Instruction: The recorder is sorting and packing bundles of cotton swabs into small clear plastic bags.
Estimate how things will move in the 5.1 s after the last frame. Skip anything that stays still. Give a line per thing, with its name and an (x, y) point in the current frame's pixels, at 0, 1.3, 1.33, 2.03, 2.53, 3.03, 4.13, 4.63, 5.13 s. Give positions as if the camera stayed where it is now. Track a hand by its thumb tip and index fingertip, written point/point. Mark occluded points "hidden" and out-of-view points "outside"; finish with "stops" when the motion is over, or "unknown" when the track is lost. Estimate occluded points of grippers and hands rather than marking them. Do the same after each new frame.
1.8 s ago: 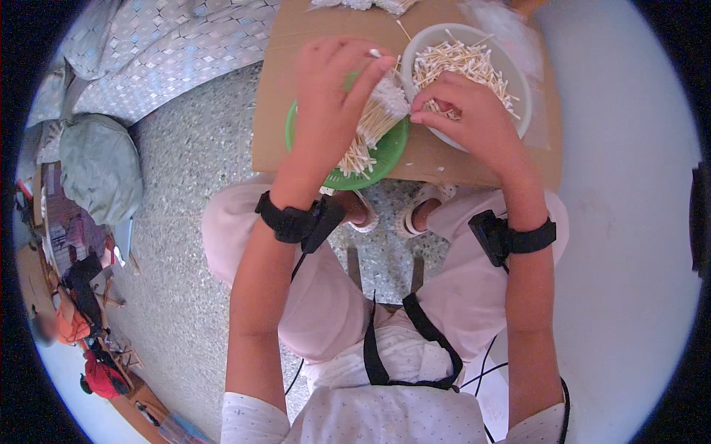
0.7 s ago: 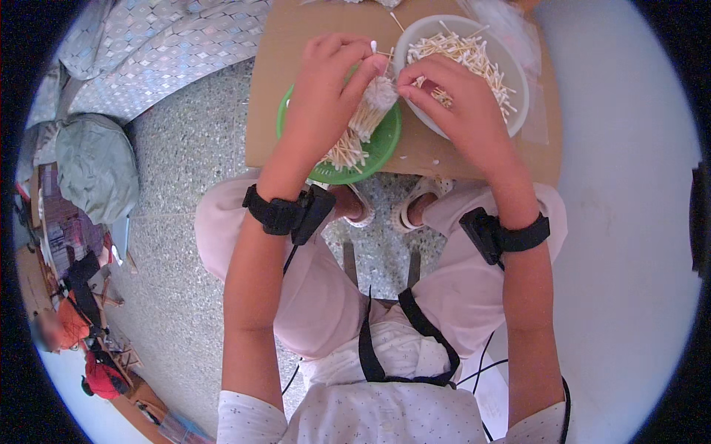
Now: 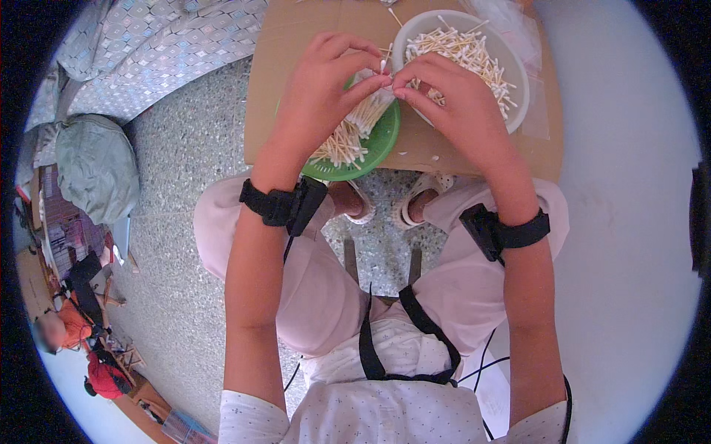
wooden cotton swab: hidden hidden hidden hidden (461, 59) (417, 55) (389, 56) (380, 59) (385, 68)
left hand: (379, 83)/(376, 70) (376, 93)/(381, 79) (376, 95)/(381, 82) (357, 51)/(363, 51) (329, 31)/(345, 37) (391, 70)/(384, 60) (383, 51)/(388, 41) (373, 44)/(363, 36) (388, 58)/(377, 50)
right hand: (402, 94)/(405, 87) (403, 99)/(405, 93) (403, 99)/(405, 93) (431, 79)/(428, 61) (450, 63)/(452, 55) (423, 61)/(420, 57) (412, 72)/(414, 60) (405, 106)/(409, 94) (406, 96)/(411, 89)

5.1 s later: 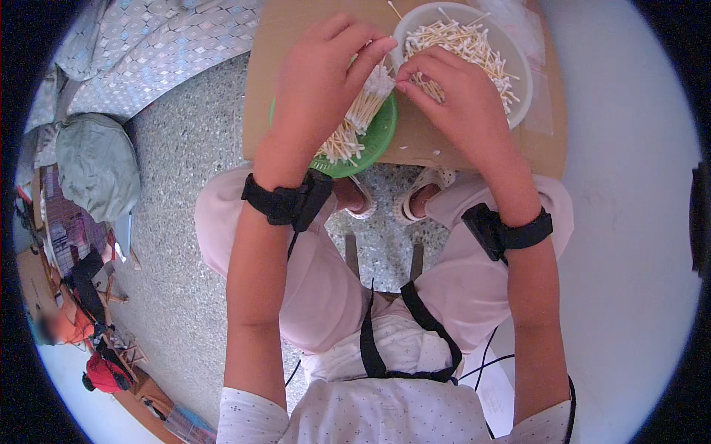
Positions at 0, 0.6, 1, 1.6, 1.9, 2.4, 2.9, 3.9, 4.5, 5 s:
clear bag of cotton swabs: (369, 97) (370, 99) (368, 100) (368, 102) (364, 102) (362, 100) (371, 73) (353, 32) (362, 106) (366, 108)
left hand: (387, 49)/(376, 42) (387, 59)/(378, 50) (384, 70)/(376, 62) (381, 78)/(381, 64) (367, 91)/(372, 74) (362, 84)/(371, 70) (382, 94)/(368, 14) (357, 34)/outside (360, 89)/(352, 63) (412, 88)/(409, 64)
right hand: (406, 87)/(411, 80) (403, 86)/(408, 79) (402, 86)/(411, 76) (405, 85)/(410, 75) (400, 88)/(406, 78) (396, 88)/(402, 78) (392, 70)/(398, 49) (391, 77)/(402, 28) (443, 87)/(443, 78) (440, 54)/(441, 42)

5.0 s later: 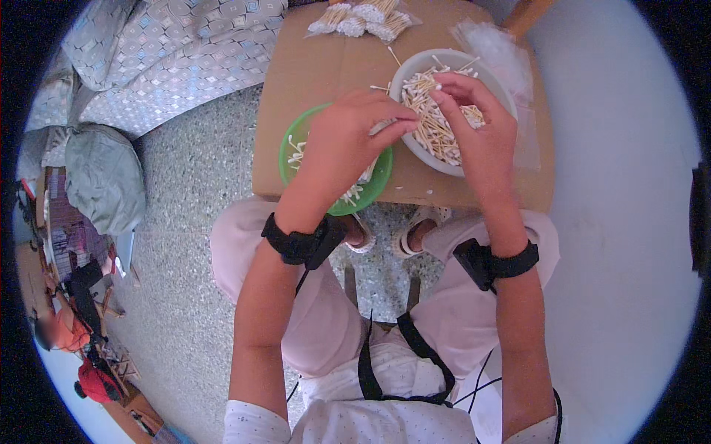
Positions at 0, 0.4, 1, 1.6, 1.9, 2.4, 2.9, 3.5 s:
wooden cotton swab: (429, 98) (420, 91) (409, 96) (409, 107) (423, 95) (388, 103) (402, 94) (360, 81)
left hand: (411, 129)/(409, 106) (402, 111)/(397, 101) (385, 98)/(385, 92) (401, 118)/(397, 116) (398, 120)/(393, 109) (379, 106)/(379, 90) (383, 95)/(386, 83) (338, 64)/(350, 69)
right hand: (437, 96)/(439, 83) (442, 93)/(440, 83) (420, 108)/(421, 100) (419, 104)/(420, 92) (423, 102)/(424, 91) (414, 109)/(405, 98) (419, 103)/(419, 74) (399, 120)/(398, 98)

